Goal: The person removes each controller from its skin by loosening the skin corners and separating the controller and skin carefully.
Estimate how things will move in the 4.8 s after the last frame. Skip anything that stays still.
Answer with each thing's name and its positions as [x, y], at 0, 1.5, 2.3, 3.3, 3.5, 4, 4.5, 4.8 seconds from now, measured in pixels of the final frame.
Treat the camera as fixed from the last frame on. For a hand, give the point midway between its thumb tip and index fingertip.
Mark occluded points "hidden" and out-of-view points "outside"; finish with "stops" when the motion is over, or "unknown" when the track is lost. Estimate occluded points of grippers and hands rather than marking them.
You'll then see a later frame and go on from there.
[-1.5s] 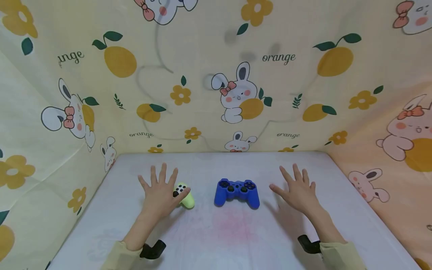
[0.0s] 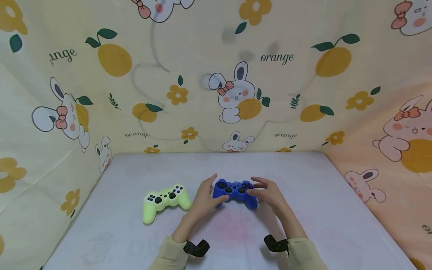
blue game controller with blue silicone skin: [235, 191] [235, 194] [237, 201] [238, 207] stops
left hand: [226, 184] [224, 193] [233, 195] [236, 205] stops
right hand: [253, 184] [255, 191] [258, 201] [251, 199] [249, 201] [250, 204] [250, 206] [252, 207]

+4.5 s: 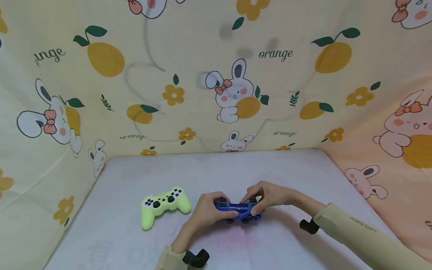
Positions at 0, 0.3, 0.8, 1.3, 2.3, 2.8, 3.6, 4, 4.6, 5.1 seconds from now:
right hand: [251, 208] [253, 208] [257, 210] [259, 208] [252, 204] [255, 205] [260, 207] [264, 207] [258, 203] [257, 203]

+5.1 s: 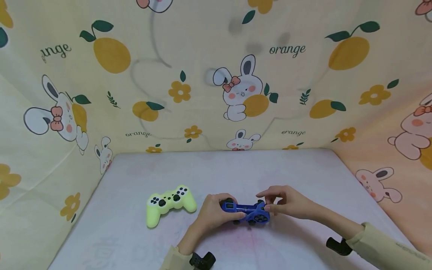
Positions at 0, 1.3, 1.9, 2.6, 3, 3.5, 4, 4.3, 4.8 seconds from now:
right hand: [265, 204] [268, 210] [278, 218] [274, 212] [268, 198] [261, 202] stops

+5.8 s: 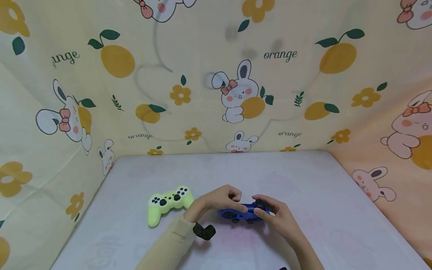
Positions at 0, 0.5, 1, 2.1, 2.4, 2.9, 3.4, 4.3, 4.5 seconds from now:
blue game controller with blue silicone skin: [245, 211] [244, 208] [243, 209] [243, 209] [243, 209] [242, 208] [242, 207] [241, 201] [241, 201]
left hand: [242, 206] [242, 204] [240, 205] [234, 204] [229, 206] [227, 208] [228, 207] [232, 192] [231, 191]

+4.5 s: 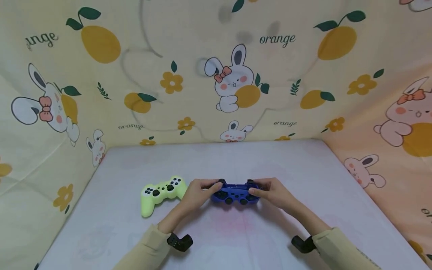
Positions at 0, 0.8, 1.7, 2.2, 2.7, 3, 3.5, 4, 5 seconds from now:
blue game controller with blue silicone skin: [236, 192] [235, 191] [235, 193] [235, 191] [235, 190] [235, 191] [235, 191] [235, 191] [234, 183]

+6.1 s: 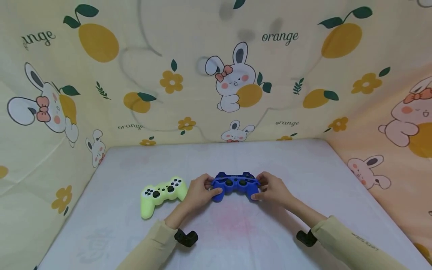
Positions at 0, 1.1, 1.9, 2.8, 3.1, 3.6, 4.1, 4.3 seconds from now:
left hand: [222, 185] [221, 188] [222, 187] [221, 187] [224, 180] [229, 177] stops
right hand: [258, 189] [258, 189] [257, 187] [258, 185] [252, 179] [246, 177] stops

